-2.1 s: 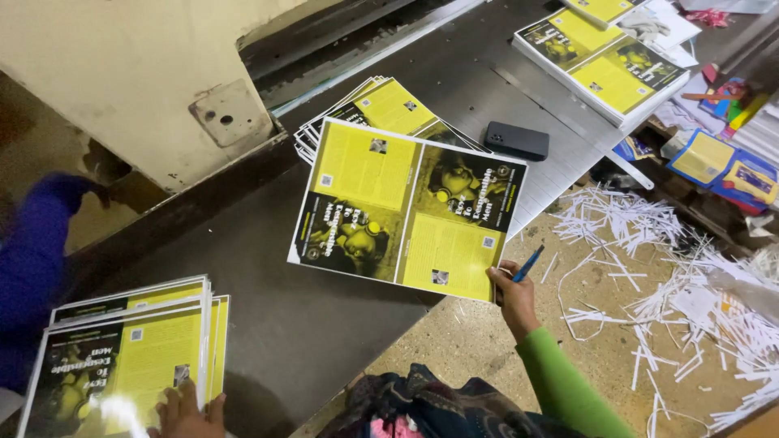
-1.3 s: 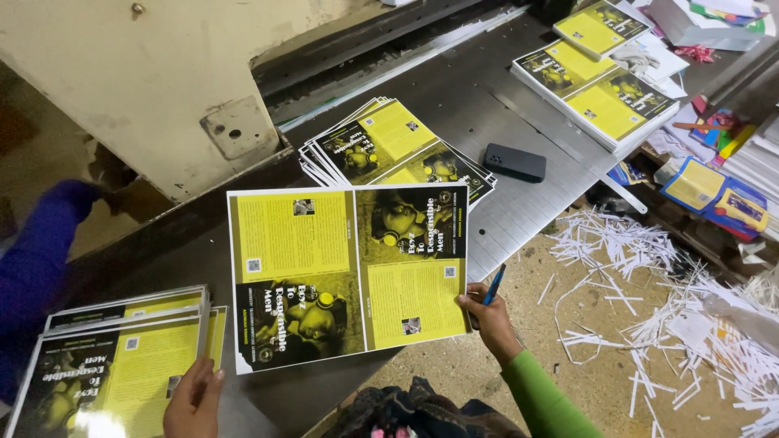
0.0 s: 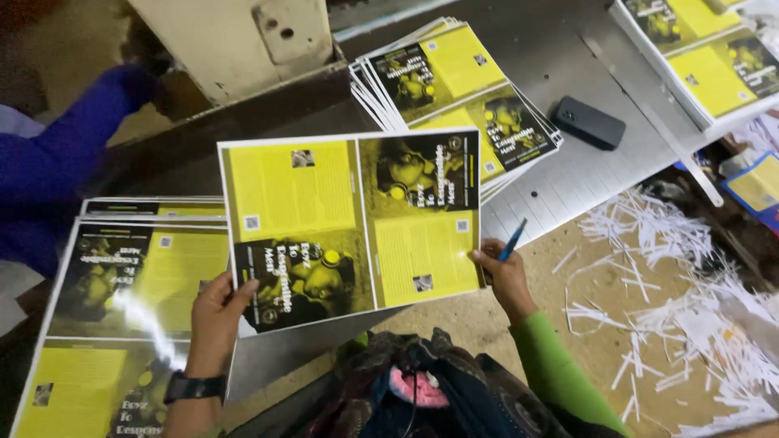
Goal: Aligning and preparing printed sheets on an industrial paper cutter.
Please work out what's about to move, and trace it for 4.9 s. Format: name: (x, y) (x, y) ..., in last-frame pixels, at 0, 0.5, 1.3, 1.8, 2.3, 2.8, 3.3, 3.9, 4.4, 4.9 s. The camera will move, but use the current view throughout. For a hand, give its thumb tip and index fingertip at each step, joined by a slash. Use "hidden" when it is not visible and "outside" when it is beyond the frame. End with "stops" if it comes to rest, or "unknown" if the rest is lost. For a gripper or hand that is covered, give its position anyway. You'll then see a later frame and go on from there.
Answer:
yellow and black printed sheet: (360, 226) (337, 216) (346, 215) (360, 211) (395, 204) (403, 209) (424, 221) (435, 229) (199, 195) (270, 245)
blue utility knife: (511, 242) (509, 243) (510, 243) (517, 243) (537, 245) (547, 248) (562, 257) (568, 269) (533, 257) (385, 249)
left hand: (254, 282)/(253, 274) (230, 289)/(222, 271) (237, 290)/(225, 268) (248, 283)/(241, 263) (274, 277)/(268, 256) (283, 279)/(281, 257) (312, 291)/(302, 266) (329, 288)/(316, 261) (98, 328)/(63, 299) (360, 292)/(355, 265)
right hand: (473, 254)/(474, 249) (477, 244)/(467, 240) (470, 253)/(470, 248) (477, 251)/(481, 244) (498, 249)/(500, 243) (507, 253)/(508, 246) (523, 263)/(521, 256) (529, 273)/(525, 269) (502, 263)/(497, 250) (359, 255)/(360, 274)

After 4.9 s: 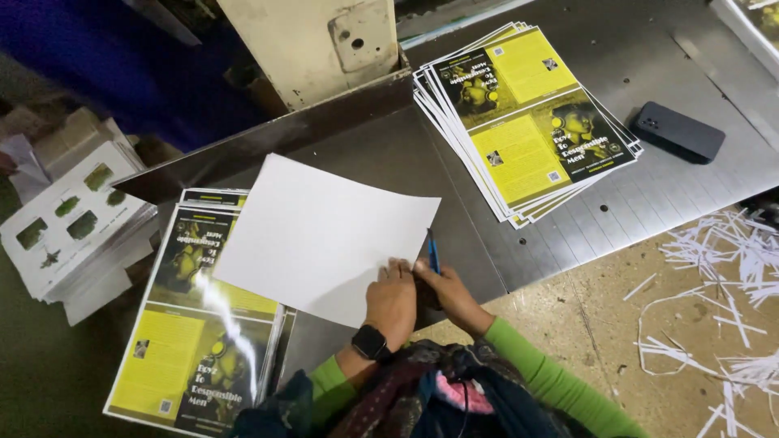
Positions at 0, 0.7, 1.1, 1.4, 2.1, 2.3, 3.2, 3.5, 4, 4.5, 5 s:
yellow and black printed sheet: (326, 241) (332, 234) (328, 222) (328, 222) (327, 222) (328, 225) (329, 233) (337, 235) (337, 256) (326, 283) (304, 284)
blue utility knife: (433, 253) (455, 205) (429, 180) (424, 178) (422, 175) (422, 182) (454, 241) (449, 226) (452, 226) (482, 167) (601, 300)
left hand: (407, 294)/(403, 267) (404, 240)/(412, 184) (399, 213)/(413, 168) (395, 206)/(412, 167) (397, 202)/(412, 166) (399, 204)/(412, 169) (410, 230)/(411, 173) (391, 189)/(373, 168) (366, 186)/(367, 188) (367, 222)/(365, 229) (326, 212)/(325, 220)
right hand: (408, 257)/(407, 275) (453, 223)/(455, 200) (428, 190)/(428, 171) (424, 188)/(422, 172) (426, 199)/(423, 186) (428, 207)/(425, 194) (452, 256)/(456, 237) (448, 243)/(451, 242) (432, 239)/(434, 239) (457, 183)/(455, 180) (584, 337)/(587, 284)

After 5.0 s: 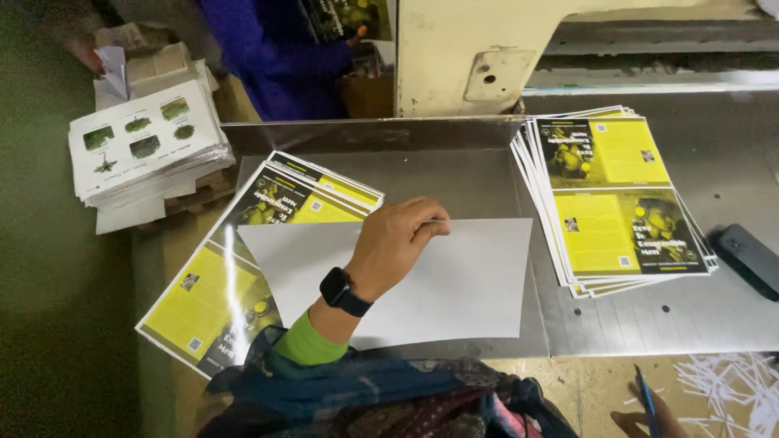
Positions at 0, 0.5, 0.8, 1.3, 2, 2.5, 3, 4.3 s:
yellow and black printed sheet: (402, 282) (482, 250) (468, 260) (463, 253) (414, 212) (371, 235) (372, 233) (571, 230)
blue utility knife: (646, 399) (669, 409) (635, 391) (655, 303) (585, 328) (531, 298) (507, 290) hidden
left hand: (447, 223)/(443, 230) (474, 214)/(460, 217) (457, 216)/(443, 215) (451, 194)/(437, 187) (376, 94)/(367, 95) (274, 141)/(290, 119) (292, 154)/(304, 129) (504, 281)/(525, 289)
right hand: (617, 430)/(636, 378) (640, 409)/(627, 381) (584, 380)/(587, 381) (586, 306)/(619, 275) (558, 328)/(550, 302) (495, 301)/(488, 291) (487, 285)/(483, 275) (629, 298)/(596, 292)

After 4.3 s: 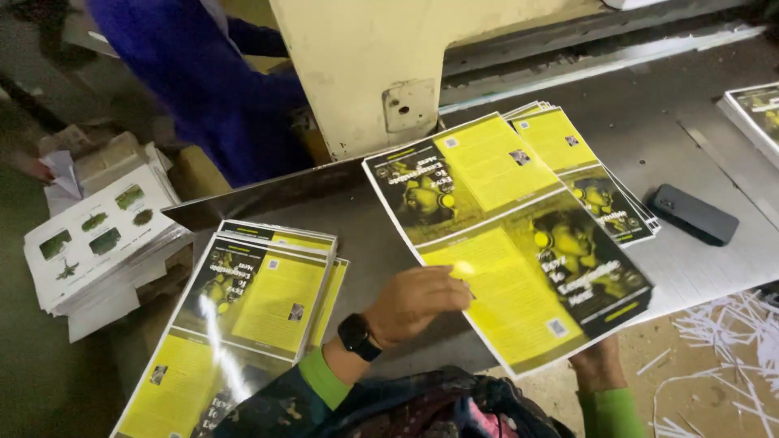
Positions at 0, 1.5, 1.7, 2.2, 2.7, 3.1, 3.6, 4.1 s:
yellow and black printed sheet: (505, 234) (568, 182) stops
yellow and black printed sheet: (225, 343) (217, 346) (210, 353) (248, 360) (283, 367) (296, 330) (361, 290) (346, 281)
blue utility knife: hidden (670, 236) (675, 247) (441, 300) (455, 297) (512, 299) (507, 289) (478, 287)
left hand: (447, 302)/(468, 304) (313, 342)/(284, 316) (313, 351)/(292, 324) (334, 371)/(339, 343) (288, 363)/(285, 340) (277, 302)/(267, 286) (367, 351)/(379, 336) (421, 274)/(425, 238)
right hand: (578, 282)/(550, 283) (629, 233)/(661, 248) (644, 246)/(672, 253) (433, 282)/(411, 304) (429, 323)/(427, 311) (481, 308)/(479, 307) (489, 290)/(469, 286) (467, 300)/(469, 284)

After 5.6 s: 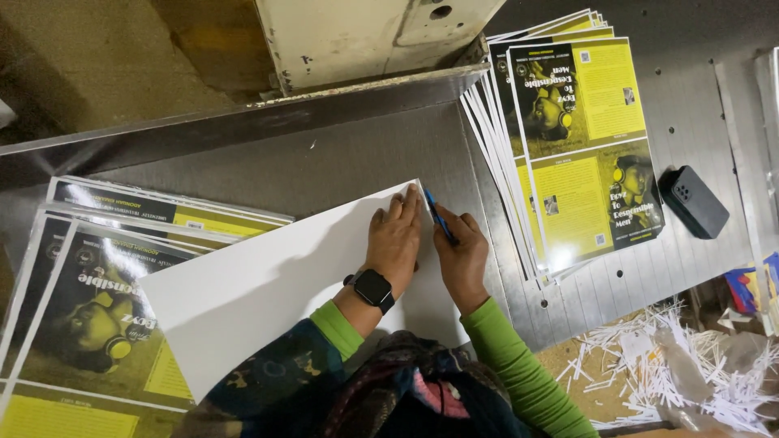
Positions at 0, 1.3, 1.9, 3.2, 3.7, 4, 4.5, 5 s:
yellow and black printed sheet: (304, 286) (309, 288) (311, 289) (304, 296) (312, 287) (347, 316) (360, 357) (396, 399)
blue utility knife: (438, 218) (453, 261) (469, 303) (485, 363) (516, 362) (504, 350) (503, 351) (541, 300)
left hand: (408, 259)/(419, 200) (425, 274)/(420, 201) (437, 283)/(420, 200) (433, 284)/(417, 195) (375, 222)/(349, 176) (386, 235)/(376, 220) (399, 277)/(387, 260) (449, 315)/(441, 304)
right hand: (438, 229)/(435, 210) (457, 281)/(452, 263) (472, 318)/(467, 297) (490, 389)/(490, 370) (514, 383)/(516, 373) (478, 369)/(493, 347) (478, 364)/(487, 360) (505, 318)/(517, 310)

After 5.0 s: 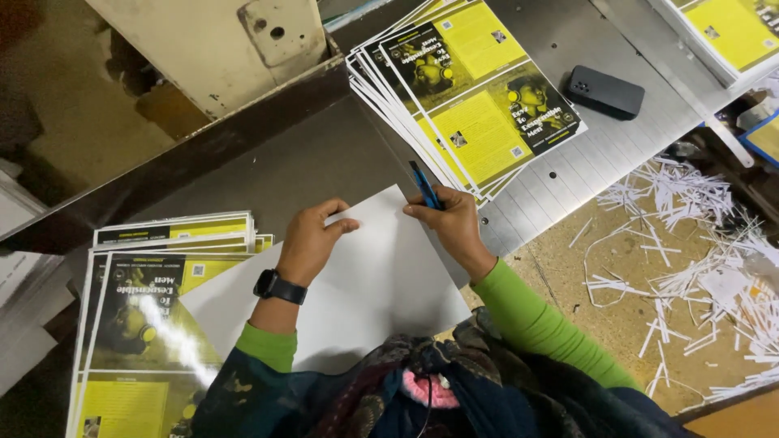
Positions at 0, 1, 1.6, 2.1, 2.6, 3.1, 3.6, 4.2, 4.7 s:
yellow and black printed sheet: (335, 298) (333, 277) (367, 300) (397, 286) (367, 274) (368, 276) (357, 275) stops
blue utility knife: (425, 187) (673, 307) (483, 238) (546, 239) (501, 262) (375, 198) (352, 196) (364, 199) (359, 198)
left hand: (358, 223)/(353, 219) (336, 211)/(325, 210) (399, 227)/(390, 218) (264, 257)/(248, 251) (284, 230)/(268, 203) (307, 224)/(315, 193) (307, 229)/(314, 195) (342, 222)/(313, 195) (341, 222)/(312, 195)
right hand: (403, 211)/(411, 202) (634, 324)/(671, 286) (443, 253)/(451, 241) (504, 248)/(516, 251) (485, 273)/(487, 257) (386, 211)/(378, 198) (361, 202)/(351, 197) (375, 207)/(365, 202) (368, 204)/(358, 197)

